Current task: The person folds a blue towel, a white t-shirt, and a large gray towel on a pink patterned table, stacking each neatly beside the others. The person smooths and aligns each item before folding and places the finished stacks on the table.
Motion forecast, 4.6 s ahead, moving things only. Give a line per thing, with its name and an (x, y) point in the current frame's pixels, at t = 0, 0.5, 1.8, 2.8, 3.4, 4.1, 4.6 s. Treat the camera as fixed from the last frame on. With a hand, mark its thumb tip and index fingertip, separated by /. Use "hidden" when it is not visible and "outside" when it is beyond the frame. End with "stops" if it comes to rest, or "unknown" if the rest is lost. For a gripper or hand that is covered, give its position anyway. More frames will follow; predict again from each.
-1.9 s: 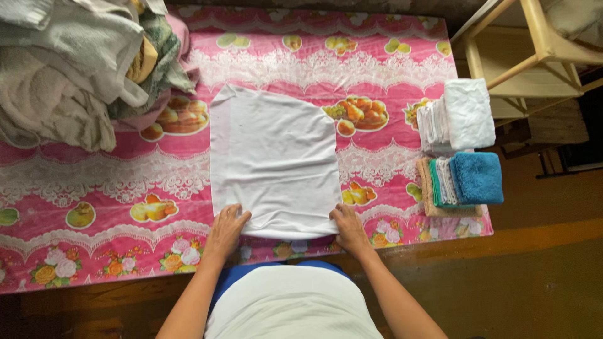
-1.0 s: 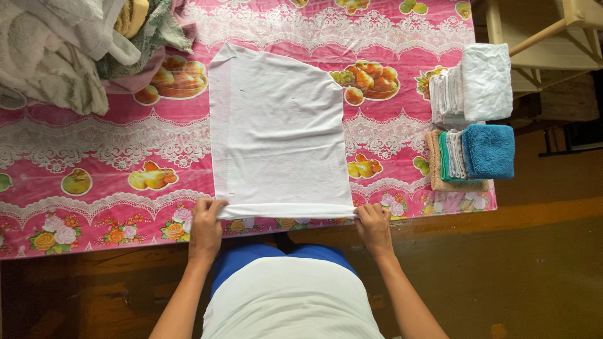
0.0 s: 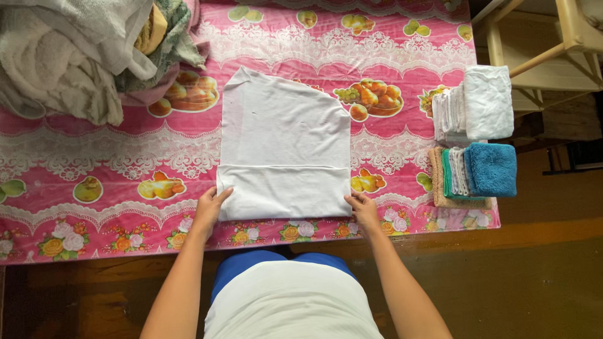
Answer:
white t-shirt cloth: (285, 151) (284, 162) (288, 169) (290, 162) stops
left hand: (230, 188)/(230, 187) (221, 205)/(218, 207) (269, 139)/(274, 109) (273, 142)/(276, 104) stops
right hand: (344, 196)/(343, 195) (352, 211)/(351, 210) (335, 117)/(334, 116) (325, 143)/(325, 137) (335, 136)/(329, 133) (345, 114)/(346, 108) (345, 108)/(348, 106)

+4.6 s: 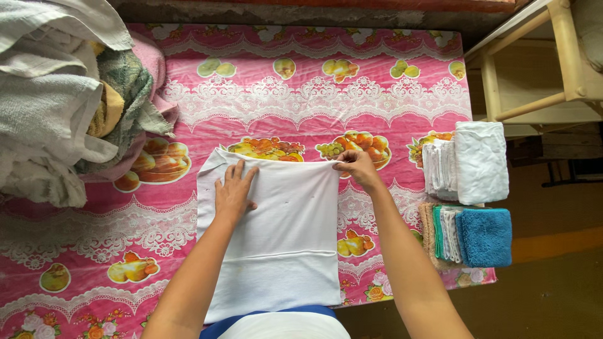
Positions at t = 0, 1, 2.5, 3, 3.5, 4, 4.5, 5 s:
white t-shirt cloth: (271, 234) (272, 228) (270, 256) (275, 240) (277, 235) (275, 229) stops
left hand: (253, 210)/(256, 168) (255, 183)/(254, 159) (226, 336)/(227, 317) (225, 272)/(223, 264) (219, 252)/(217, 248) (221, 243)/(210, 233) (228, 247)/(217, 242) (227, 262)/(225, 255)
right hand: (334, 167)/(338, 164) (328, 182)/(321, 164) (334, 324)/(335, 318) (344, 261)/(345, 257) (340, 256)/(341, 251) (341, 251)/(343, 245) (335, 237)/(338, 240) (338, 245)/(338, 244)

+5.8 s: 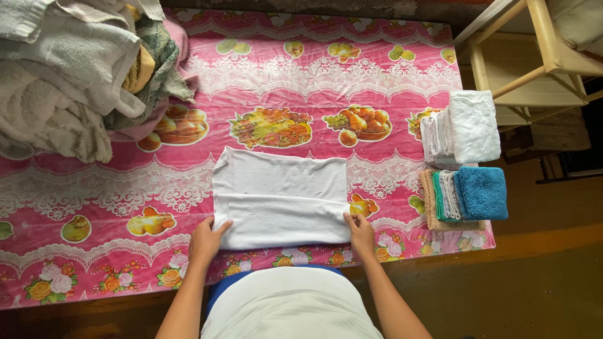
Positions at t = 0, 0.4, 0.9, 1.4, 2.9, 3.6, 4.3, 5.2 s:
white t-shirt cloth: (280, 200) (280, 200) (281, 199) (282, 198) (276, 217) (275, 216) (275, 216) (281, 219)
left hand: (231, 221)/(217, 221) (223, 214)/(215, 215) (244, 201)/(243, 190) (242, 195)/(241, 185) (221, 228)/(224, 222) (254, 221)/(259, 203) (256, 224)/(239, 197) (219, 224)/(221, 223)
right hand: (345, 214)/(347, 221) (346, 200)/(346, 200) (341, 205)/(349, 197) (338, 195)/(341, 190) (344, 231)/(342, 225) (315, 218)/(316, 201) (310, 230)/(330, 198) (316, 233)/(333, 207)

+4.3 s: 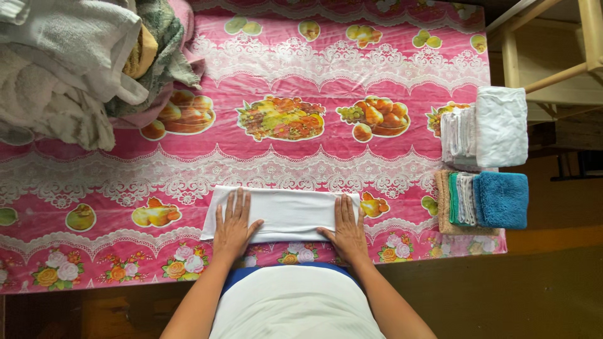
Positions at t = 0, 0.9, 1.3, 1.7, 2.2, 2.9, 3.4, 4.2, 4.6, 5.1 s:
white t-shirt cloth: (283, 215) (288, 217) (291, 218) (291, 218) (273, 219) (272, 218) (270, 219) (272, 220) (272, 219) (291, 215)
left hand: (262, 221)/(246, 192) (225, 218)/(227, 216) (229, 218)/(229, 221) (242, 219)/(241, 218) (241, 221)/(240, 218) (234, 219)/(237, 218) (234, 219)/(238, 218) (235, 219)/(237, 219) (237, 220)/(237, 218) (283, 214)/(271, 193)
right hand: (317, 231)/(340, 199) (324, 234)/(343, 208) (347, 226)/(363, 222) (347, 219)/(350, 211) (293, 236)/(295, 215) (294, 214)/(299, 218) (286, 225)/(285, 211) (298, 264)/(293, 226) (313, 225)/(326, 213) (308, 218)/(314, 209)

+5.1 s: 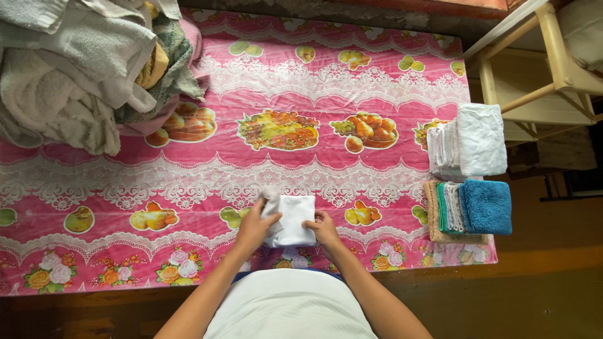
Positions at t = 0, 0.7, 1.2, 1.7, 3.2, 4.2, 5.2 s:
white t-shirt cloth: (288, 218) (298, 218) (297, 217) (299, 220) (295, 218) (300, 212) (298, 210)
left hand: (281, 215)/(270, 196) (286, 213)/(288, 207) (288, 199)/(287, 191) (303, 207)/(300, 195) (311, 199)/(309, 188) (300, 243)/(301, 229) (301, 249)/(320, 243)
right hand: (304, 223)/(310, 214) (324, 211)/(318, 218) (314, 221)/(315, 220) (310, 229)/(312, 226) (310, 239)/(309, 244) (309, 241)/(305, 240) (318, 199)/(321, 197)

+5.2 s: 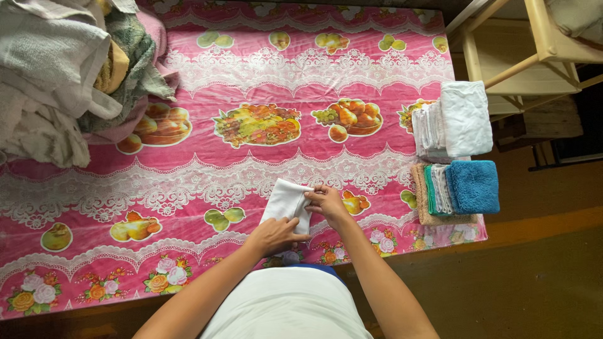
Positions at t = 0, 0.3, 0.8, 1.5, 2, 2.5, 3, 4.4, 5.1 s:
white t-shirt cloth: (286, 206) (286, 206) (286, 205) (289, 206) (291, 207) (291, 206) (294, 208) (344, 249) (491, 153)
left hand: (293, 246)/(311, 237) (298, 233)/(305, 233) (300, 239)/(298, 235) (274, 249)/(271, 247) (267, 229)/(272, 219) (272, 239)/(278, 229) (281, 228)/(284, 220) (325, 227)/(319, 219) (470, 143)/(457, 131)
right hand: (307, 193)/(310, 191) (306, 193)/(309, 191) (311, 196)/(311, 191) (313, 220)/(318, 217) (312, 226)/(308, 219) (315, 227)/(311, 220) (314, 225)/(307, 214) (373, 244)/(368, 237) (525, 139)/(515, 136)

